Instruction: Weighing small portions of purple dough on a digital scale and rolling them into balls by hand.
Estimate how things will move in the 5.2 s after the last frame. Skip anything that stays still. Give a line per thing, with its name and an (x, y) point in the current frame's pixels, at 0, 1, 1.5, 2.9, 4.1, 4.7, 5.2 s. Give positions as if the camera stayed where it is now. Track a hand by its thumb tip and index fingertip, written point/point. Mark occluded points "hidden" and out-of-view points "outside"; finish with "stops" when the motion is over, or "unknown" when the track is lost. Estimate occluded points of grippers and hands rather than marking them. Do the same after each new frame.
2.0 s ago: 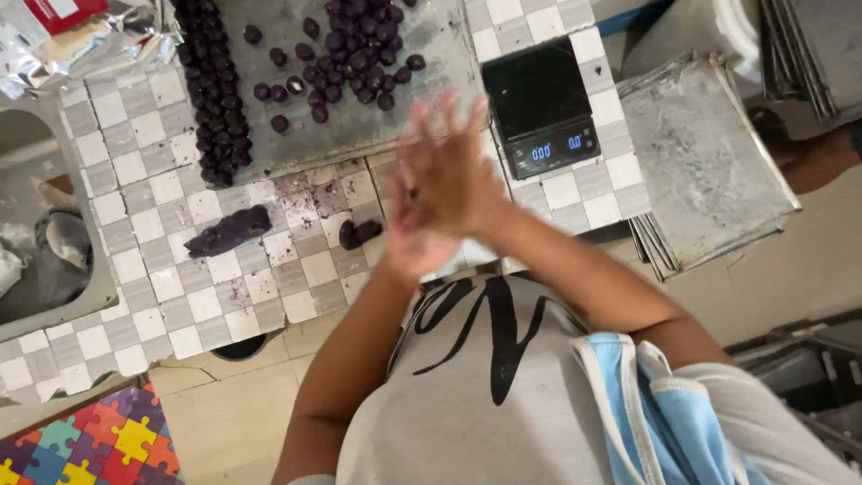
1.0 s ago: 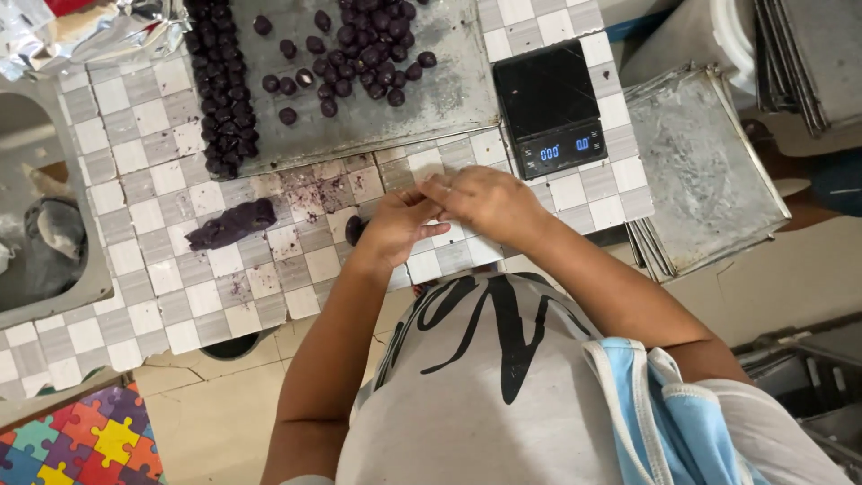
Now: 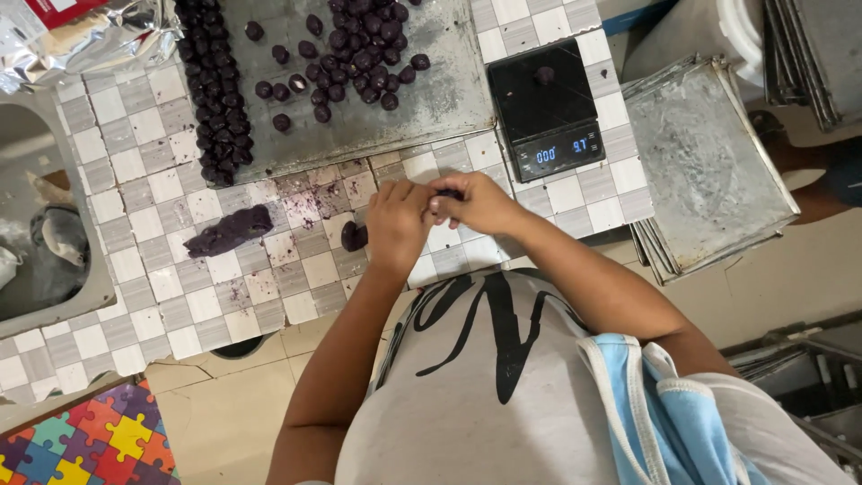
purple dough ball: (544, 75) (544, 75) (542, 66) (552, 98) stops
small scrap of purple dough: (450, 197) (452, 199) (425, 189) (426, 226) hidden hidden hidden
left hand: (438, 203)/(430, 198) (466, 188)/(461, 181) (427, 196)/(423, 184) (450, 211)/(442, 210) (396, 262)/(425, 161) (334, 242)/(381, 189) (413, 187)/(411, 175)
right hand: (433, 204)/(426, 188) (488, 167)/(482, 153) (534, 79)/(537, 54) (460, 189)/(448, 178) (412, 251)/(455, 174) (472, 176)/(462, 125) (491, 133)/(476, 123)

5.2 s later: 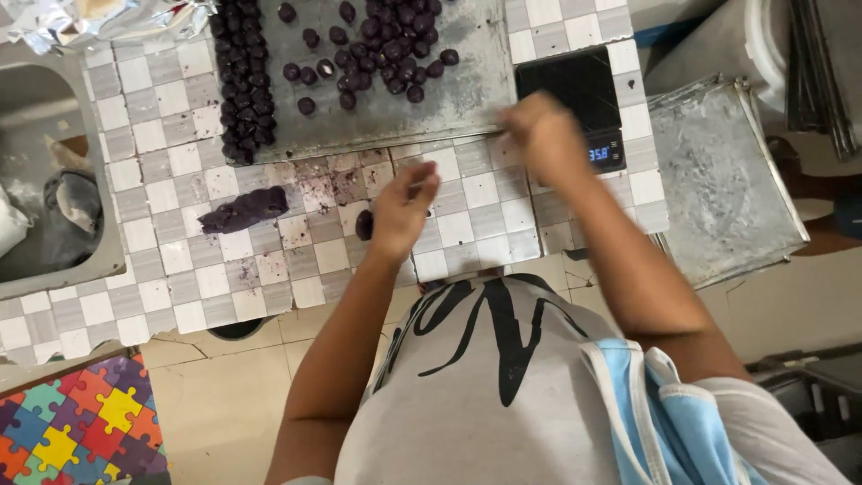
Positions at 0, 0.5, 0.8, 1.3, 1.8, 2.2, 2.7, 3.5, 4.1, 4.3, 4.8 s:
purple dough ball: (600, 93) (600, 93) (600, 93) (600, 93) (545, 140) (513, 168) (482, 194) (536, 133) (565, 99) (565, 99) (544, 125)
small strip of purple dough: (365, 225) (365, 225) (365, 225) (395, 221) (423, 215) (484, 202) (484, 202) (484, 202) (461, 180) (470, 176) (469, 192)
left hand: (436, 178)/(434, 166) (446, 174)/(448, 172) (425, 222)/(414, 213) (390, 232)/(380, 205) (441, 196)/(449, 150) (415, 142)/(492, 99) (404, 156)/(481, 133) (456, 183)/(451, 174) (449, 189)/(434, 179) (458, 183)/(449, 174) (467, 178)/(456, 177)
right hand: (516, 132)/(503, 121) (503, 155)/(494, 138) (560, 110)/(562, 79) (634, 93)/(645, 66) (557, 111)/(554, 95) (474, 218)/(573, 163) (476, 225)/(464, 168) (542, 143)/(539, 113) (637, 92)/(649, 63) (628, 92)/(643, 62) (539, 131)/(538, 112)

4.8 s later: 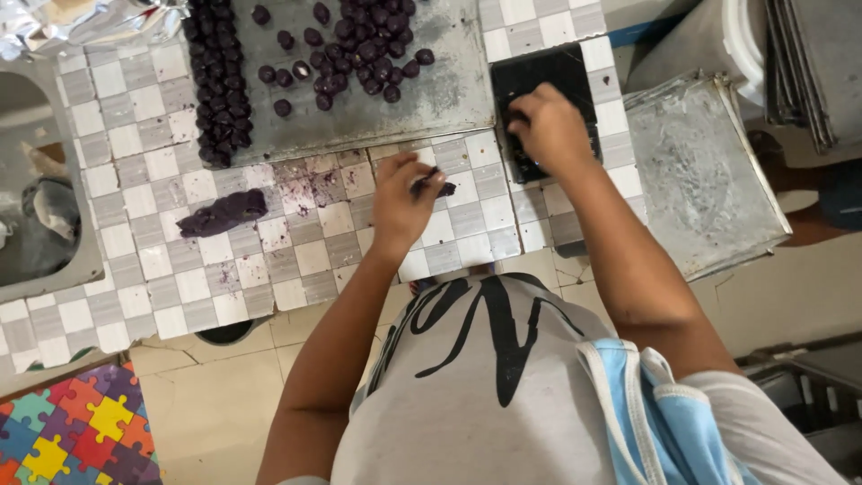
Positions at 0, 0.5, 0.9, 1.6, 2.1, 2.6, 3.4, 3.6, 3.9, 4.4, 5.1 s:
purple dough ball: (517, 120) (476, 174) (572, 63) (570, 64) (571, 63) (524, 97) (451, 148) (452, 83) (437, 65) stops
small strip of purple dough: (439, 189) (438, 188) (437, 187) (424, 194) (424, 194) (424, 194) (424, 194) (432, 192) (388, 218) (405, 210) (430, 197)
left hand: (441, 175)/(432, 174) (463, 180)/(464, 169) (412, 199)/(413, 197) (414, 176)/(405, 182) (404, 224)/(397, 203) (432, 139)/(427, 126) (432, 174)/(405, 121) (427, 220)/(418, 178) (385, 233)/(376, 205) (346, 231)/(343, 209) (419, 239)/(397, 209)
right hand: (513, 127)/(512, 107) (487, 175)/(479, 158) (590, 79)/(603, 45) (563, 79)/(579, 51) (586, 54)/(601, 28) (547, 84)/(548, 64) (509, 81)/(436, 91) (462, 57)/(457, 28) (371, 211)/(369, 180) (374, 221)/(370, 167) (459, 29)/outside

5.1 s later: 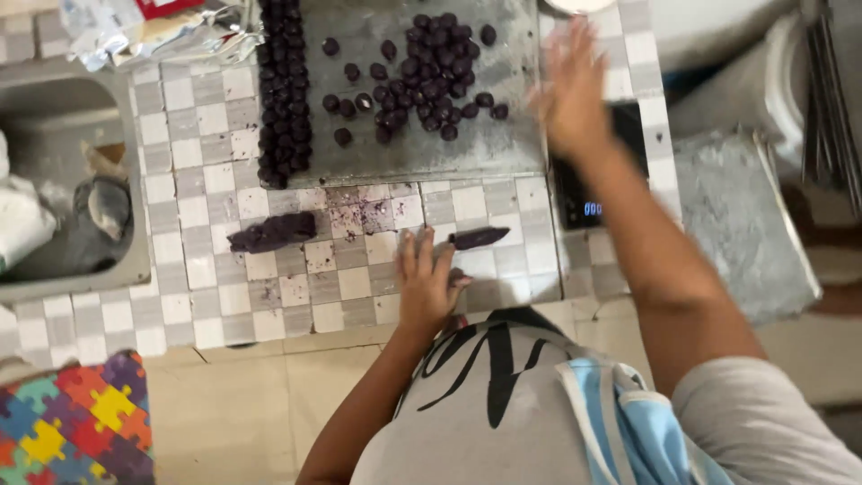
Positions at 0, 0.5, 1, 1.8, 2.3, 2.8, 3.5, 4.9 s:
small strip of purple dough: (480, 237) (480, 237) (480, 237) (480, 237) (480, 237) (493, 245) (512, 257) hidden
thick log of purple dough: (272, 232) (272, 232) (272, 232) (281, 232) (362, 258) (383, 262) (378, 260) (389, 255)
left hand: (470, 280)/(451, 249) (488, 256)/(464, 233) (460, 265)/(437, 243) (307, 259)/(277, 219) (373, 274)/(340, 226) (375, 269)/(329, 235) (370, 268)/(314, 232) (419, 267)/(401, 238)
right hand: (531, 86)/(553, 37) outside outside (474, 215)/(461, 211) (389, 272)/(374, 249) (435, 238)/(433, 194) (447, 286)/(444, 239) (463, 225)/(474, 220)

